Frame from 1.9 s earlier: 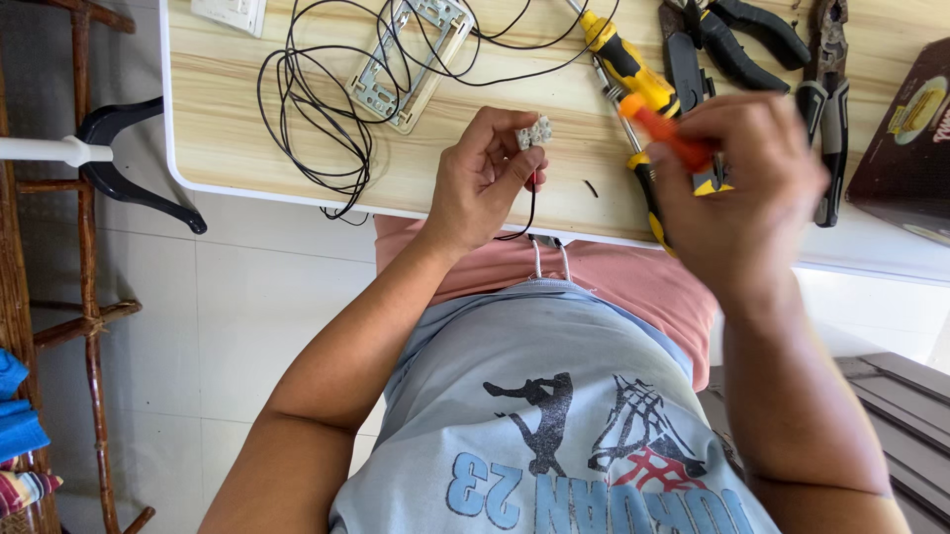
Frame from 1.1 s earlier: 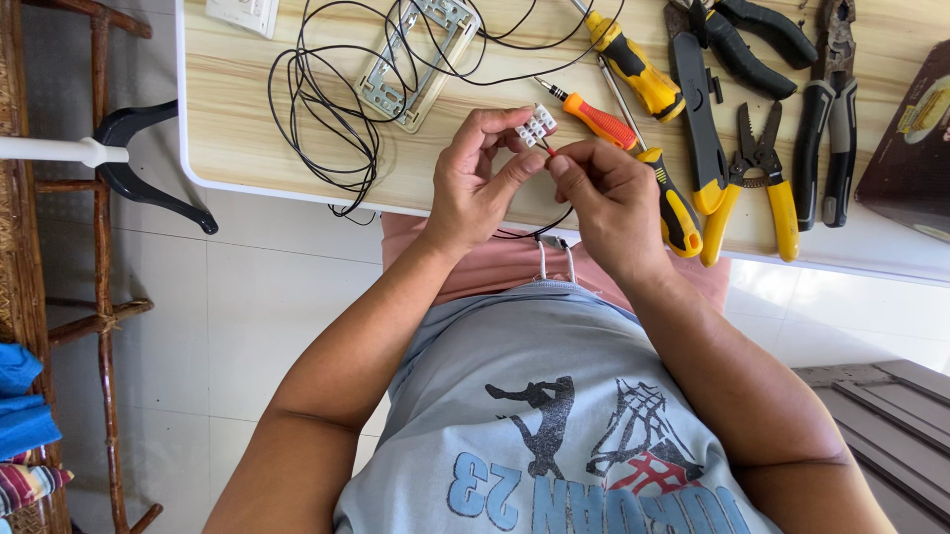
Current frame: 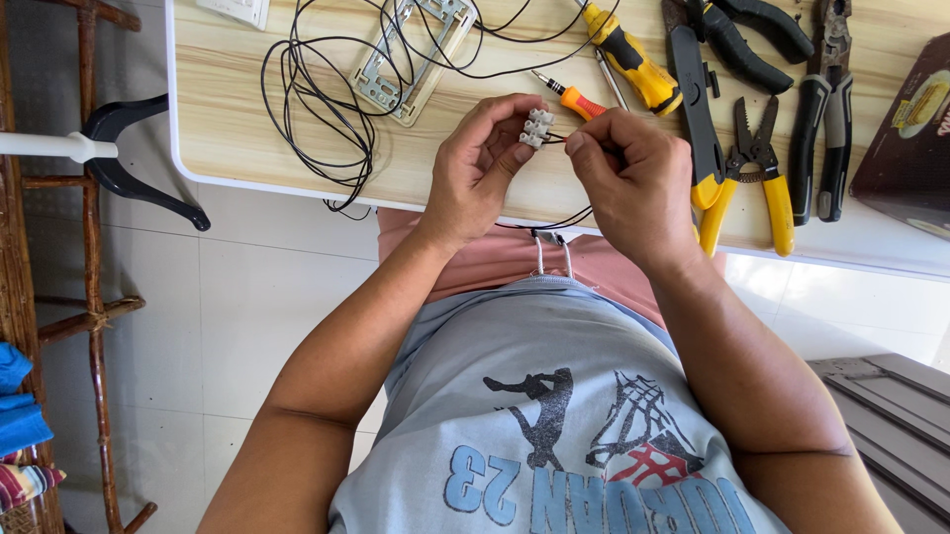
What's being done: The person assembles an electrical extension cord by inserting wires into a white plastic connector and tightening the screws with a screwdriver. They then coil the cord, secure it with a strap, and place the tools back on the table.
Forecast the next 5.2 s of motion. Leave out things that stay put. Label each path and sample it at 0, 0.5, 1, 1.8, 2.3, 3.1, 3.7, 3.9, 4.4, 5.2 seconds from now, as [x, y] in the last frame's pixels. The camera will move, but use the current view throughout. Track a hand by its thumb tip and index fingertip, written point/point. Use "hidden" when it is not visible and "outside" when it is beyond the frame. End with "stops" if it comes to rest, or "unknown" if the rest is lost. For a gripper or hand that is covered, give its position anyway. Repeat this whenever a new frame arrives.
white plastic terminal block connector: [536, 128] [531, 131] [531, 132] [535, 129] [527, 120] [493, 92] [500, 102] [505, 107] [510, 117] [518, 114]
black wire with red sleeve: [572, 220] [558, 223] [555, 225] [556, 229] [538, 228] [501, 234] [504, 231] [506, 233] [506, 233] [525, 222]
left hand: [535, 147]/[539, 97] [528, 149]/[534, 108] [530, 152]/[531, 106] [536, 149]/[536, 104] [519, 137]/[516, 116] [466, 109]/[481, 89] [472, 117]/[489, 99] [475, 123]/[489, 102] [497, 137]/[495, 118] [519, 153]/[509, 102]
right hand: [574, 138]/[580, 147] [560, 146]/[568, 153] [570, 148]/[579, 154] [563, 149]/[559, 160] [550, 143]/[546, 155] [544, 158]/[540, 174] [551, 154]/[544, 175] [550, 154]/[543, 175] [551, 155]/[547, 173] [547, 147]/[537, 146]

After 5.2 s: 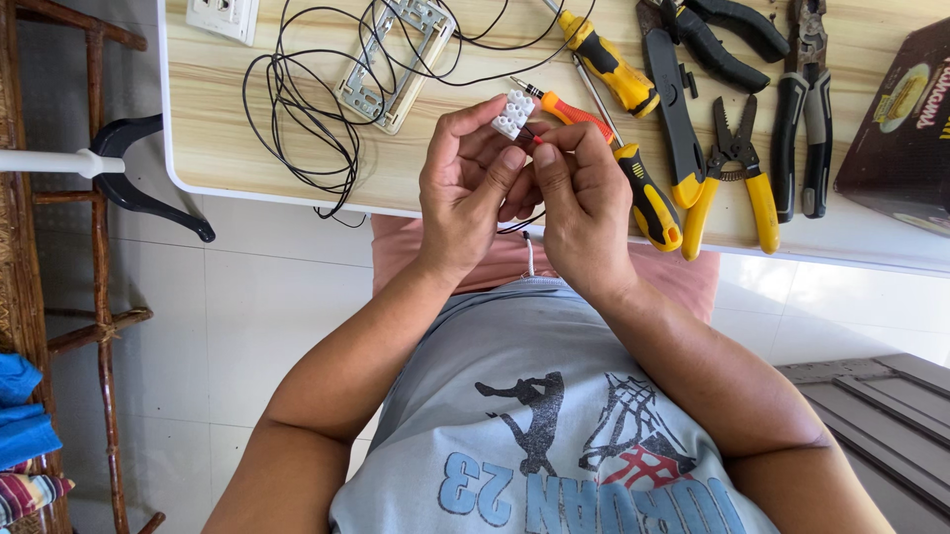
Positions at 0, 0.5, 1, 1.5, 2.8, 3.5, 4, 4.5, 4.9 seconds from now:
white plastic terminal block connector: [514, 114] [515, 115] [513, 113] [509, 114] [530, 118] [538, 125] [542, 129] [545, 132] [548, 138]
orange-handled screwdriver: [572, 114] [572, 114] [572, 114] [572, 114] [648, 128] [599, 158] [596, 165] [605, 157] [608, 167]
black wire with red sleeve: [522, 223] [524, 225] [517, 228] [518, 229] [542, 202] [544, 204] stops
left hand: [515, 154]/[504, 103] [514, 151]/[503, 105] [512, 155]/[501, 103] [502, 140]/[500, 104] [540, 142]/[531, 110] [544, 147]/[541, 115] [548, 150]/[545, 119] [550, 154]/[547, 122] [553, 160]/[554, 132]
right hand: [543, 147]/[533, 147] [536, 152]/[528, 149] [533, 159]/[527, 166] [537, 159]/[532, 170] [676, 146]/[677, 118] [619, 183]/[598, 149] [618, 178]/[648, 136] [615, 158]/[655, 152] [624, 173]/[657, 163]

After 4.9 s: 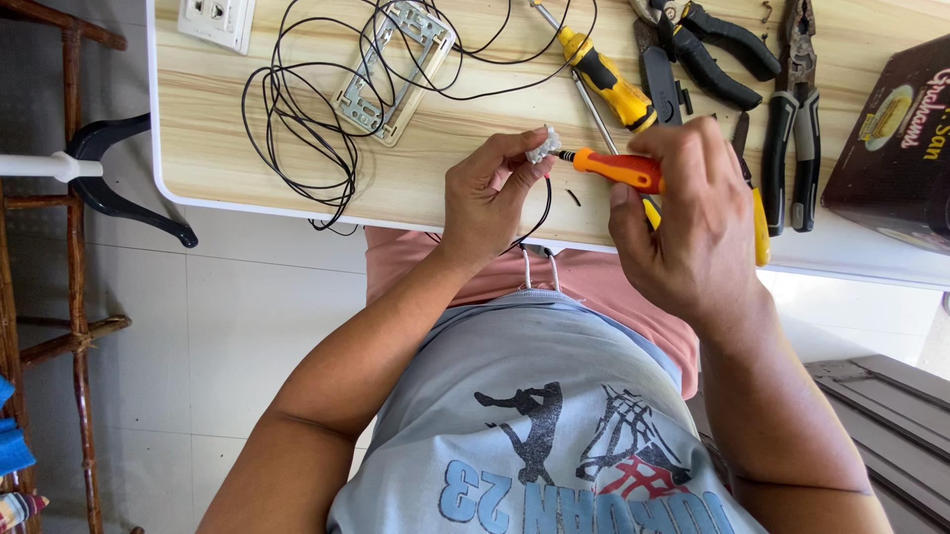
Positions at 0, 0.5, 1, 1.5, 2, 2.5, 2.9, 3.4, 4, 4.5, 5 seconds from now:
white plastic terminal block connector: [543, 144] [566, 169] [570, 172] [566, 163] [558, 167] [555, 178] [554, 178] [552, 176] [552, 177] [541, 164] [547, 166]
orange-handled screwdriver: [610, 166] [637, 216] [646, 216] [635, 211] [634, 212] [630, 211] [629, 210] [629, 213] [631, 218] [635, 223] [632, 202]
black wire with red sleeve: [546, 209] [553, 220] [557, 223] [553, 220] [546, 220] [540, 222] [539, 223] [543, 222] [551, 222] [551, 224] [560, 226]
left hand: [548, 165]/[549, 138] [552, 191]/[570, 168] [560, 198]/[581, 170] [555, 179]/[567, 162] [554, 181]/[563, 147] [552, 190]/[564, 150] [554, 195]/[560, 150] [551, 191]/[556, 147] [548, 191]/[551, 160] [534, 180]/[551, 139] [540, 179]/[560, 142]
right hand: [619, 175]/[650, 167] [661, 211]/[673, 208] [656, 224]/[686, 201] [648, 218]/[663, 208] [643, 226]/[659, 210] [639, 225]/[656, 204] [632, 229]/[655, 204] [632, 232]/[657, 209] [630, 235]/[657, 215] [643, 237]/[658, 208] [638, 211]/[652, 191]

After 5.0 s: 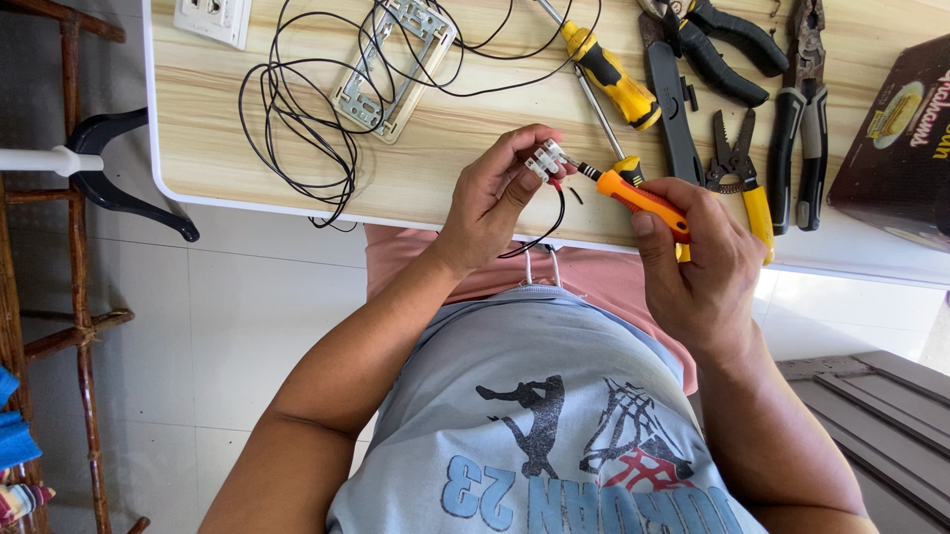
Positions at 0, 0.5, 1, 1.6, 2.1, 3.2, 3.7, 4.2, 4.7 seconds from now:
orange-handled screwdriver: [632, 197] [630, 196] [626, 193] [626, 183] [634, 170] [605, 201] [605, 211] [602, 203] [596, 183]
black wire with red sleeve: [558, 221] [553, 216] [544, 218] [536, 219] [532, 217] [549, 227] [533, 221] [526, 223] [521, 219]
right hand: [638, 206]/[653, 186] [671, 189]/[641, 229] [649, 191]/[641, 201] [649, 189]/[663, 179] [625, 186]/[648, 154] [592, 197]/[603, 183] [619, 183]/[601, 221] [597, 211]/[606, 192] [594, 188]/[604, 171]

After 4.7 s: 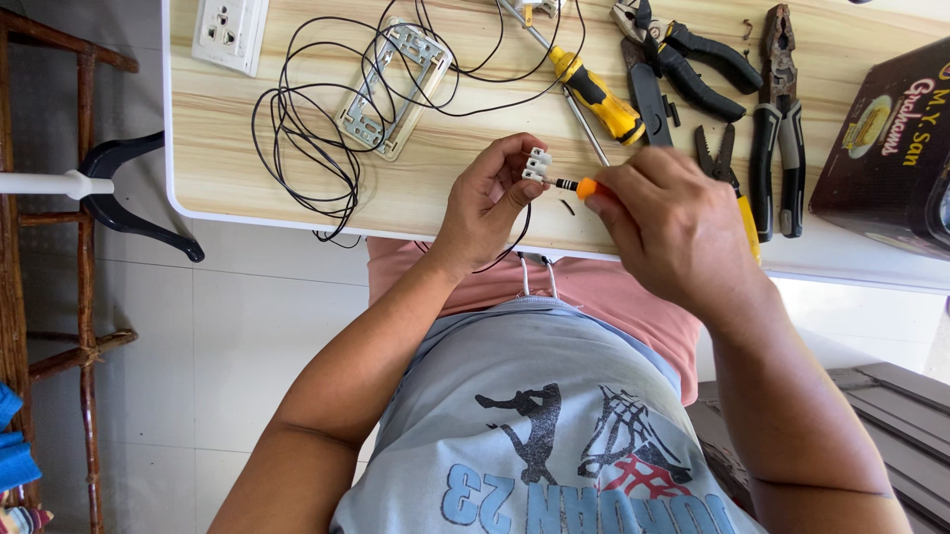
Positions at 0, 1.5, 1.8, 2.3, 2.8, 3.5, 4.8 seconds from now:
white plastic terminal block connector: [537, 165] [543, 167] [517, 135] [523, 138] [498, 124] [511, 143] [532, 158]
orange-handled screwdriver: [597, 190] [594, 162] [613, 155] [613, 152] [605, 183] [585, 191] [604, 184]
black wire with red sleeve: [525, 227] [526, 226] [531, 225] [548, 219] [532, 211] [524, 222] [530, 225]
left hand: [541, 185]/[543, 145] [551, 190]/[551, 142] [507, 148]/[528, 121] [505, 152]/[528, 131] [478, 134]/[508, 108] [494, 157]/[524, 126] [532, 180]/[541, 143]
right hand: [594, 195]/[603, 178] [580, 172]/[585, 148] [587, 162]/[606, 147] [585, 157]/[608, 144] [591, 191]/[611, 172] [570, 195]/[582, 173] [596, 193]/[609, 178]

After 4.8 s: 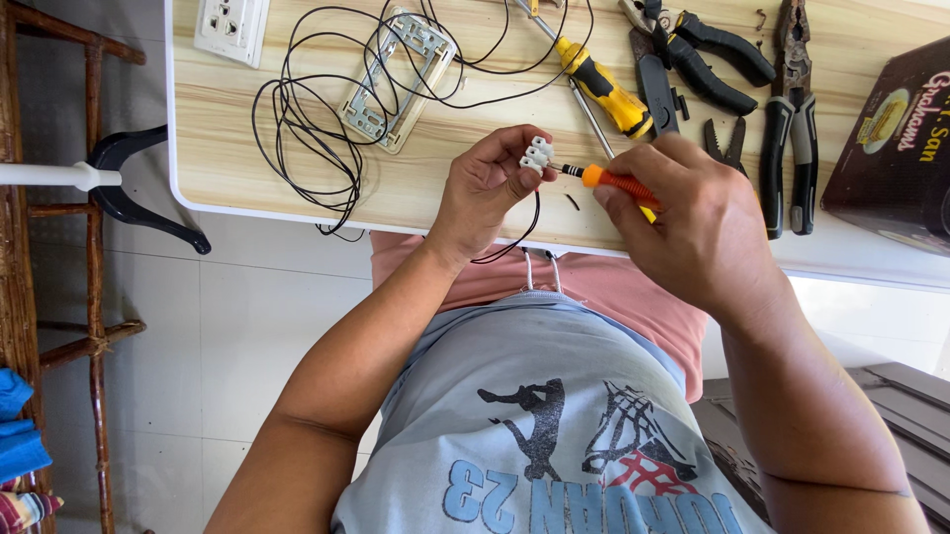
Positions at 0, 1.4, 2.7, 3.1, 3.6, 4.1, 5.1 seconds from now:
orange-handled screwdriver: [610, 181] [612, 189] [640, 193] [616, 191] [604, 191] [617, 199] [629, 208]
left hand: [537, 177]/[547, 140] [542, 180]/[549, 140] [530, 167]/[545, 135] [534, 171]/[546, 141] [534, 177]/[548, 141] [542, 184]/[546, 142] [550, 192]/[552, 149]
right hand: [601, 191]/[615, 176] [635, 169]/[631, 208] [648, 187]/[662, 191] [618, 192]/[639, 185] [617, 203]/[618, 178] [622, 204]/[653, 192] [635, 226]/[671, 193]

